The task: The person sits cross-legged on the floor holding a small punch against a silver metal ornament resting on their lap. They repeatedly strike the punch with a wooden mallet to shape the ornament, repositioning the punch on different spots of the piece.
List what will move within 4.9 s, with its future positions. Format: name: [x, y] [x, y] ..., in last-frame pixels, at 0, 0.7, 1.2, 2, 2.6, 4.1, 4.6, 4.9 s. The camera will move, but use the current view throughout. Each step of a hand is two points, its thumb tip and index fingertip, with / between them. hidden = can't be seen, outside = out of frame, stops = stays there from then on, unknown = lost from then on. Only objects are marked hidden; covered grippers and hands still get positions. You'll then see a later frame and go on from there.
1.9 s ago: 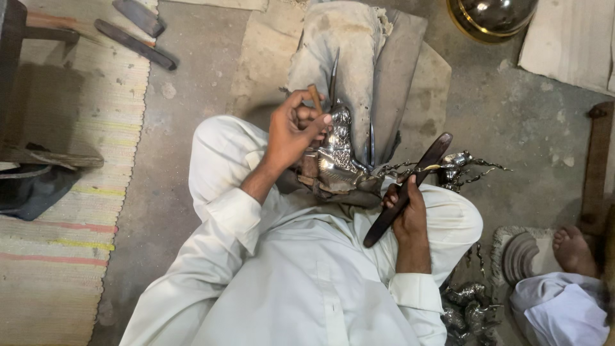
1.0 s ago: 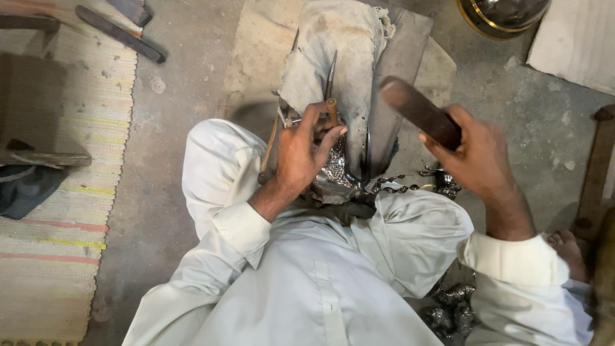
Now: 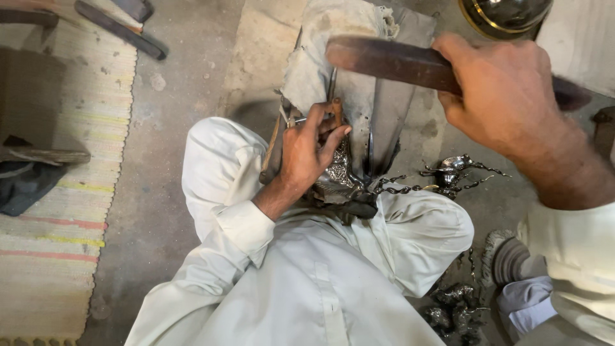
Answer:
small brown metal punch: [336, 115] [327, 114] [347, 118] [347, 116] [329, 114] [339, 132] [337, 141] [334, 143]
long dark wooden mallet stick: [459, 73] [488, 83] [460, 89] [470, 83] [458, 113] [461, 94] [469, 104] [480, 116]
left hand: [346, 127]/[330, 107] [341, 122]/[326, 99] [350, 133]/[343, 105] [353, 131]/[343, 106] [339, 132]/[328, 104] [345, 142]/[331, 129] [343, 150]/[333, 137] [343, 150]/[331, 139]
right hand: [449, 97]/[438, 65] [459, 100]/[447, 74] [452, 103]/[454, 80] [465, 107]/[458, 80] [443, 127]/[447, 106] [454, 114]/[463, 86] [466, 110]/[477, 99] [462, 119]/[456, 101]

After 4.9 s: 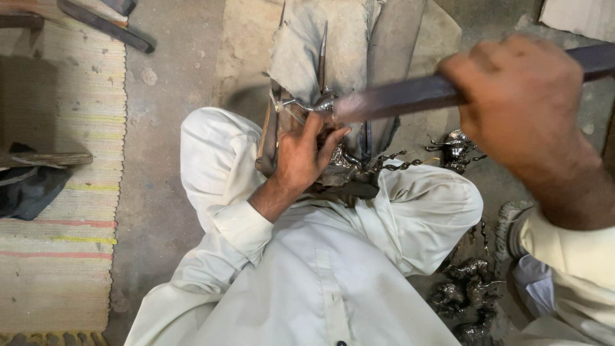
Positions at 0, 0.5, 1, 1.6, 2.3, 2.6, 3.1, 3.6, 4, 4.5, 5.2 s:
small brown metal punch: [332, 125] [327, 116] [336, 120] [336, 113] [335, 115] [336, 113] [339, 114] [338, 112] [339, 116] [341, 114] [345, 114]
long dark wooden mallet stick: [485, 82] [467, 91] [475, 79] [455, 71] [482, 76] [481, 70] [467, 75] [469, 71] [477, 79] [471, 82] [471, 86]
left hand: [342, 131]/[328, 120] [340, 123]/[326, 108] [344, 126]/[331, 116] [343, 123]/[329, 113] [345, 123]/[329, 115] [346, 123]/[333, 108] [344, 126]/[332, 102] [344, 125]/[331, 100] [345, 125]/[335, 101] [348, 126]/[336, 101] [349, 127]/[342, 104]
right hand: [466, 87]/[458, 68] [451, 104]/[443, 76] [453, 85]/[446, 62] [450, 88]/[444, 69] [463, 88]/[455, 69] [463, 84]/[457, 66] [457, 88]/[452, 68] [452, 79]/[455, 59] [453, 84]/[454, 71] [457, 92]/[451, 73] [456, 95]/[458, 79]

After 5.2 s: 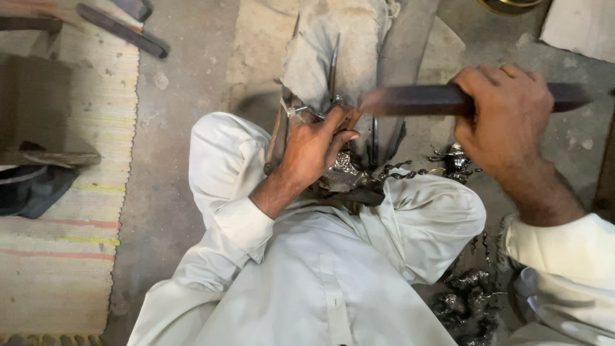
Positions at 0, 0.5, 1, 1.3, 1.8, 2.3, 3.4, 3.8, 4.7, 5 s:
small brown metal punch: [352, 122] [355, 121] [357, 123] [357, 124] [360, 125] [365, 125] [363, 122] [367, 121] [370, 123] [367, 118]
long dark wooden mallet stick: [475, 99] [469, 91] [485, 78] [467, 113] [465, 120] [465, 119] [462, 119] [468, 112] [462, 124] [481, 120]
left hand: [355, 135]/[349, 112] [357, 135]/[352, 112] [359, 135]/[355, 111] [354, 135]/[358, 112] [356, 136]/[364, 112] [357, 138]/[369, 111] [357, 135]/[369, 109] [360, 135]/[371, 110] [362, 138]/[376, 111] [362, 131]/[381, 108]
right hand: [460, 107]/[462, 92] [462, 103]/[470, 94] [454, 111]/[468, 94] [455, 111]/[462, 105] [455, 127]/[463, 113] [455, 124]/[465, 114] [459, 126]/[462, 116] [456, 127]/[467, 114] [454, 131]/[465, 118] [456, 133]/[471, 122]

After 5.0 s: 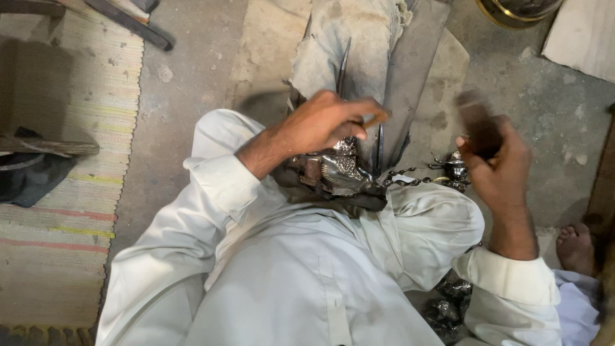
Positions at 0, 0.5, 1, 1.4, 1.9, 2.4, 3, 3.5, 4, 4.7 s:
small brown metal punch: [371, 123] [337, 113] [334, 113] [336, 112] [339, 112] [339, 108] [343, 110] [344, 113] [344, 113] [339, 115]
long dark wooden mallet stick: [482, 131] [444, 129] [472, 73] [479, 61] [484, 52] [485, 47] [481, 64] [489, 72] [483, 83] [476, 78]
left hand: [366, 136]/[385, 113] [348, 125]/[333, 102] [346, 123]/[326, 112] [348, 123]/[331, 105] [349, 122]/[333, 104] [351, 122]/[335, 104] [353, 124]/[338, 101] [354, 126]/[339, 101] [352, 128]/[339, 101] [349, 128]/[335, 106]
right hand: [457, 142]/[473, 132] [425, 148]/[438, 131] [441, 88]/[420, 60] [440, 67]/[426, 48] [448, 65]/[435, 42] [449, 65]/[436, 36] [446, 65]/[440, 41] [459, 78]/[452, 50] [465, 96]/[453, 70] [443, 95]/[431, 68]

